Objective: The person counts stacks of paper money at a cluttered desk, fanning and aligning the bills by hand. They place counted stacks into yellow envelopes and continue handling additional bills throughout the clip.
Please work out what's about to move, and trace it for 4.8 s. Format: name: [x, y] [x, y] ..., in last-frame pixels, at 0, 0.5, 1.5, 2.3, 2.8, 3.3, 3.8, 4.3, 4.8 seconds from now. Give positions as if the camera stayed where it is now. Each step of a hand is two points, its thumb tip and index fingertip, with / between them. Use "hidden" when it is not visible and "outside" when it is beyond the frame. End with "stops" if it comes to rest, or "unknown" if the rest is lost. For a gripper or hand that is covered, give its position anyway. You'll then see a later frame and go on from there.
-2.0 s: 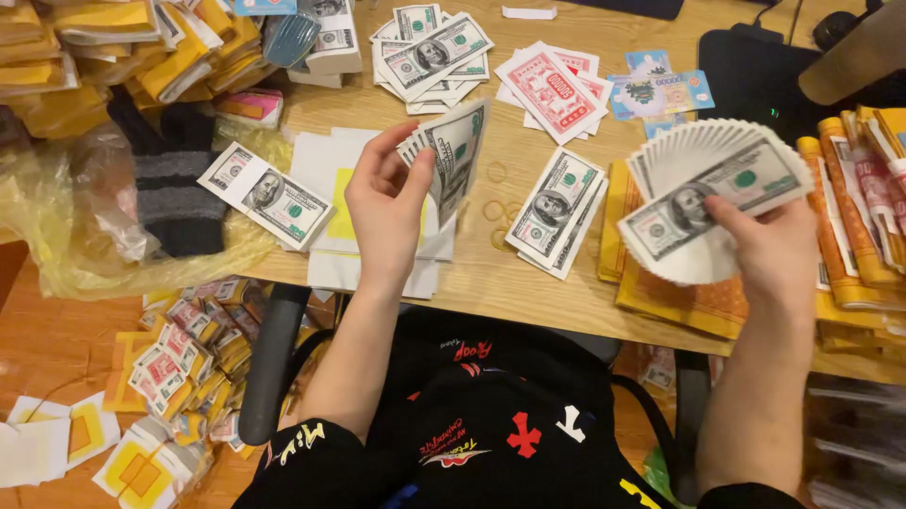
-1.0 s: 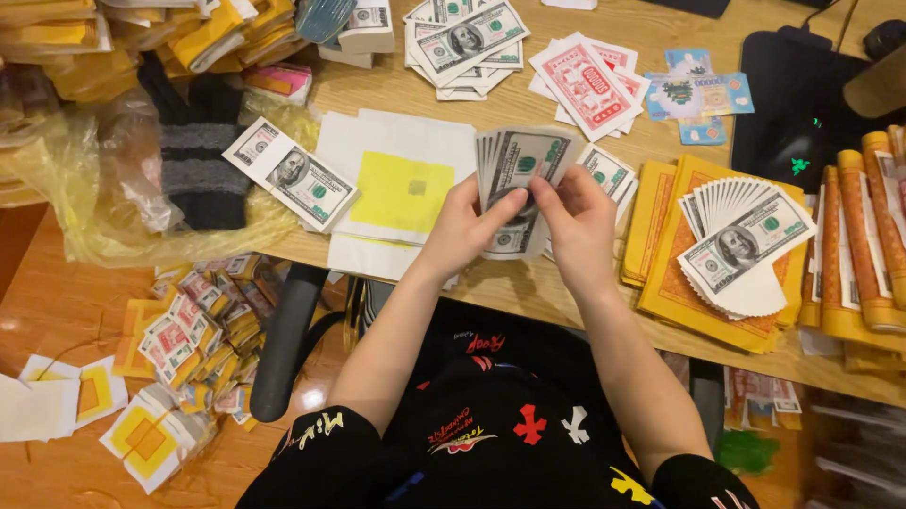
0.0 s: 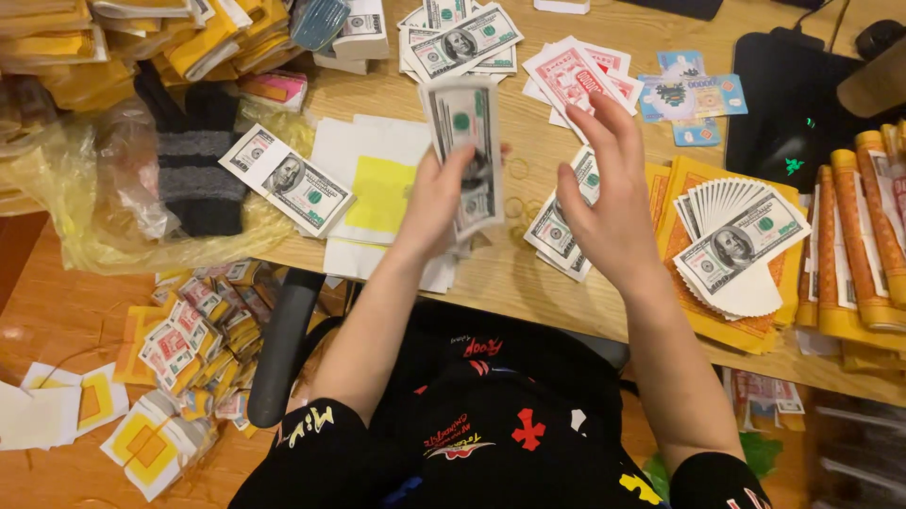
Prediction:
small stack of dollar bills: [464, 153] [466, 42] stops
fanned stack of dollar bills: [736, 246] [736, 246] [756, 232] [793, 231] [797, 232] [788, 236] [766, 230] [779, 228] [774, 229]
left hand: [472, 143]/[487, 133] [467, 19]/[444, 34] [703, 264]/[707, 255] [708, 198]/[697, 174] [702, 192]/[706, 199] [701, 191]/[707, 186] [702, 204]/[695, 158] [719, 197]/[723, 191] [717, 192]/[720, 192]
right hand: [568, 165]/[567, 111] [668, 171]/[675, 129] [798, 219]/[810, 223] [770, 238]/[794, 200] [756, 243]/[778, 199] [744, 245]/[755, 203] [716, 235]/[743, 190] stops

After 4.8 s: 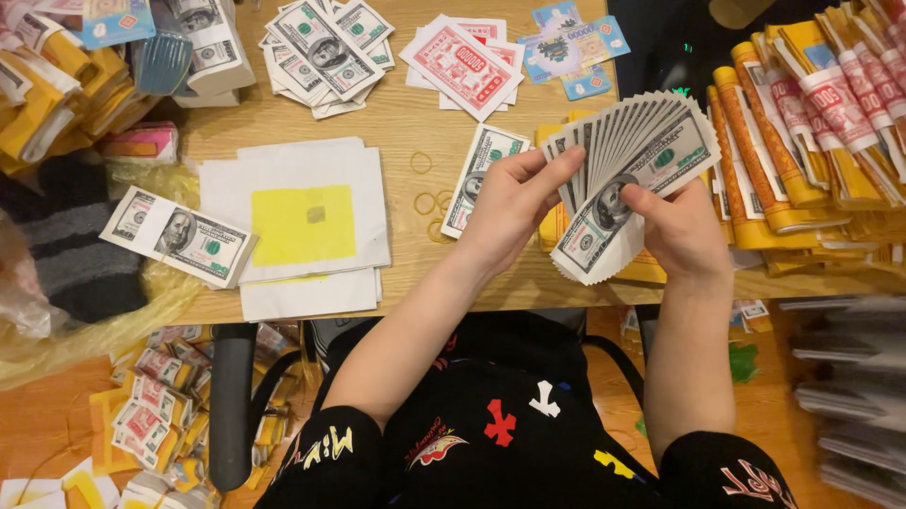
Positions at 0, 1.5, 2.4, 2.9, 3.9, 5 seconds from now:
fanned stack of dollar bills: [630, 184] [633, 189] [633, 189] [633, 189] [655, 189] [633, 186]
small stack of dollar bills: hidden [573, 202] [480, 163] [446, 121] [328, 50] [328, 50]
left hand: [587, 152]/[596, 149] [541, 164]/[544, 161] [498, 204]/[505, 177] [420, 161]/[433, 153] [626, 178]/[622, 177] [582, 148]/[577, 139]
right hand: [610, 189]/[628, 135] [580, 170]/[591, 172] [484, 161]/[490, 109] [534, 112]/[530, 80] [701, 178]/[704, 183] [624, 182]/[636, 180]

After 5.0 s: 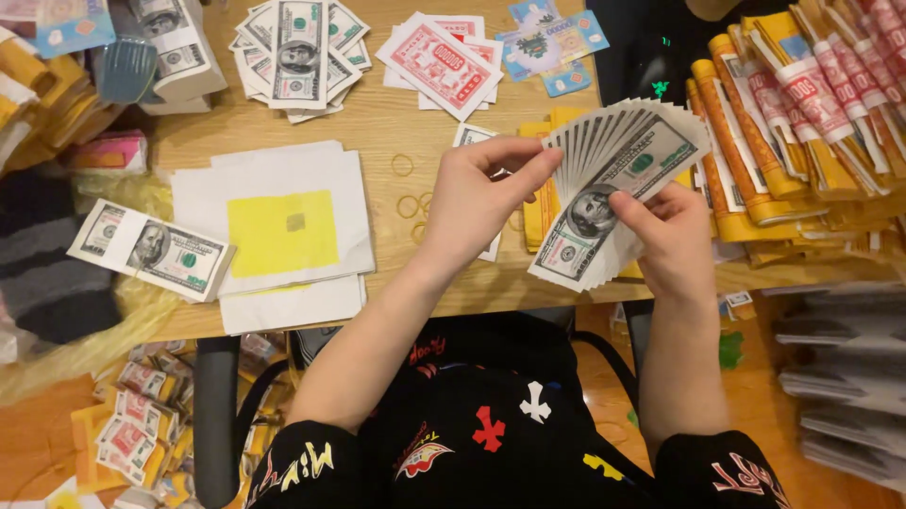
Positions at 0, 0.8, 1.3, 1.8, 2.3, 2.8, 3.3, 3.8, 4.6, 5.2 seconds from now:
fanned stack of dollar bills: [612, 191] [601, 197] [596, 202] [599, 200] [660, 166] [656, 191] stops
small stack of dollar bills: hidden hidden hidden hidden [526, 187] [487, 179] [470, 161] [350, 56] [300, 43] [300, 43]
left hand: [558, 154]/[554, 145] [547, 159]/[521, 129] [562, 167]/[556, 143] [555, 189]/[571, 168] [517, 176]/[489, 117] [482, 174]/[471, 160] [455, 150]/[457, 135] [299, 70]/[301, 69] [396, 34]/outside [644, 202]/[650, 198]
right hand: [604, 186]/[615, 183] [593, 190]/[600, 185] [584, 193]/[592, 192] [577, 205]/[584, 190] [663, 160]/[673, 147] [579, 183]/[572, 135] [487, 190]/[499, 124] [514, 120]/[511, 103] [796, 131]/[779, 125] [690, 158]/[688, 162]

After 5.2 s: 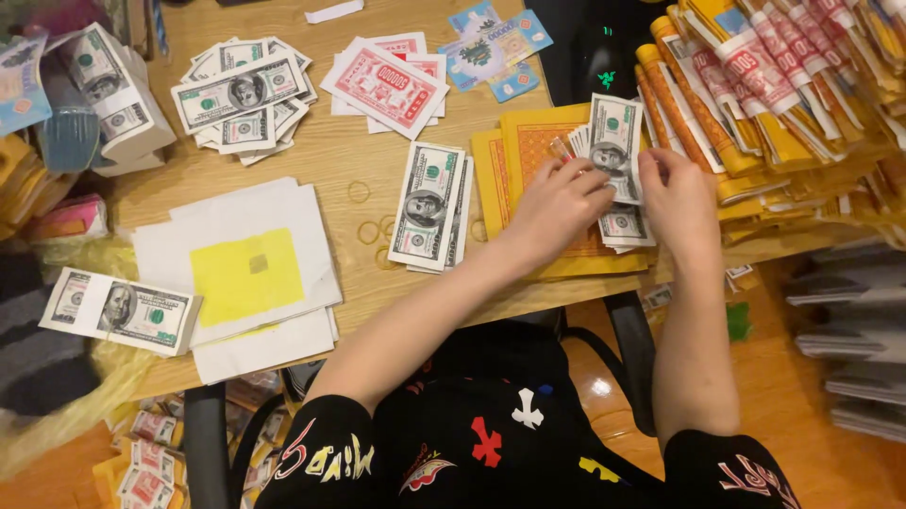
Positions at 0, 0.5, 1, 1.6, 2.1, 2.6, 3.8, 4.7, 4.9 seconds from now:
fanned stack of dollar bills: [617, 184] [618, 182] [618, 185] [604, 168] [510, 188] [484, 201] [472, 207] [323, 188] [303, 195]
left hand: [604, 202]/[609, 197] [617, 235]/[611, 234] [613, 238]/[610, 237] [602, 167]/[602, 162] [467, 148]/[462, 139] [445, 155]/[450, 149] [460, 168]/[458, 154] [336, 166]/[336, 154] [307, 167]/[312, 169]
right hand: [643, 153]/[644, 155] [620, 163]/[645, 152] [623, 154]/[618, 88] [623, 120]/[650, 34] [510, 164]/[517, 153] [493, 173]/[495, 161] [498, 173]/[490, 169] [381, 228]/[381, 229] [380, 226]/[384, 232]

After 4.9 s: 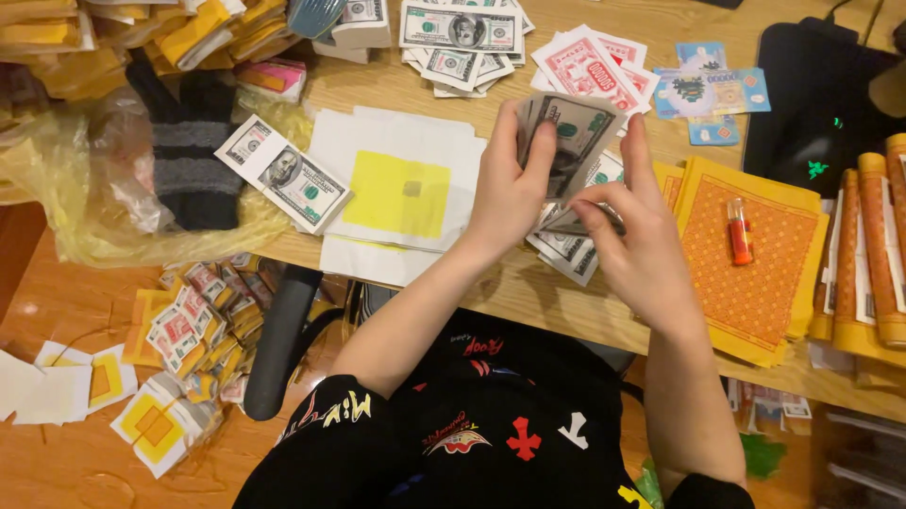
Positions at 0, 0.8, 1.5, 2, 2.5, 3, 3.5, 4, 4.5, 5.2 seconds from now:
fanned stack of dollar bills: [569, 148] [504, 78] [463, 33] stops
single hundred-dollar bill: [566, 216] [762, 273] [682, 238] [614, 225] hidden hidden hidden hidden hidden hidden
thick stack of dollar bills: [572, 238] [572, 238] [610, 213] [612, 224] [615, 248] [573, 200] [526, 193] [591, 222] [615, 233] [631, 224]
red lighter: [738, 232] [738, 232] [738, 232] [738, 232] [738, 232] [738, 232] [738, 232] [701, 207] hidden hidden
right hand: [579, 206]/[576, 214] [804, 216]/[825, 201] [736, 202]/[754, 189] [643, 167]/[668, 155] [596, 165]/[633, 145] [576, 227]/[545, 206] [775, 213]/[767, 217] [717, 183]/[703, 189] [588, 240]/[578, 221] [556, 236]/[553, 231]

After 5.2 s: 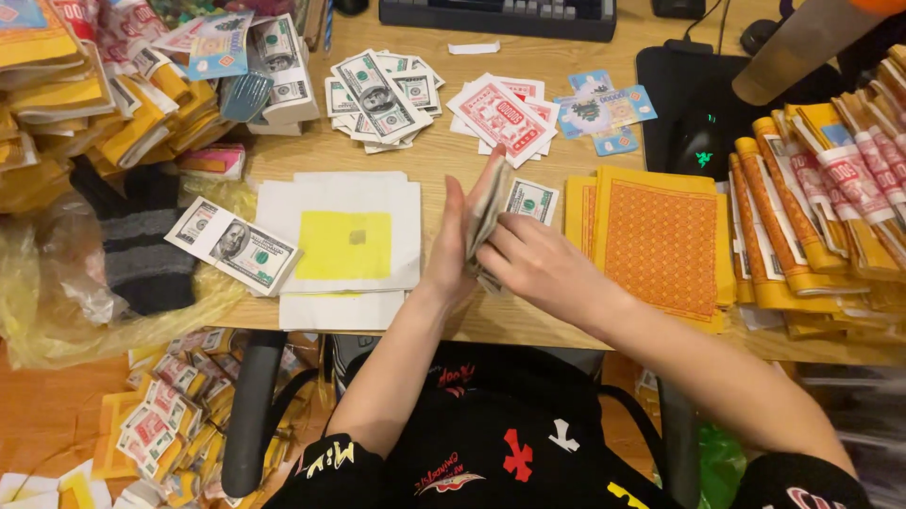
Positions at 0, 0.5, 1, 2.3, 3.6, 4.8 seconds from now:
thick stack of dollar bills: [487, 219] [470, 223] [490, 218] [513, 243] [498, 240] [488, 223]
left hand: [448, 175]/[506, 147] [456, 183]/[497, 161] [441, 189]/[476, 149] [501, 125]/[586, 144] [394, 242]/[459, 242] [398, 250]/[461, 245]
right hand: [488, 253]/[485, 248] [491, 249]/[496, 230] [492, 249]/[495, 234] [523, 263]/[516, 259] [501, 267]/[502, 265] [498, 260]/[503, 245]

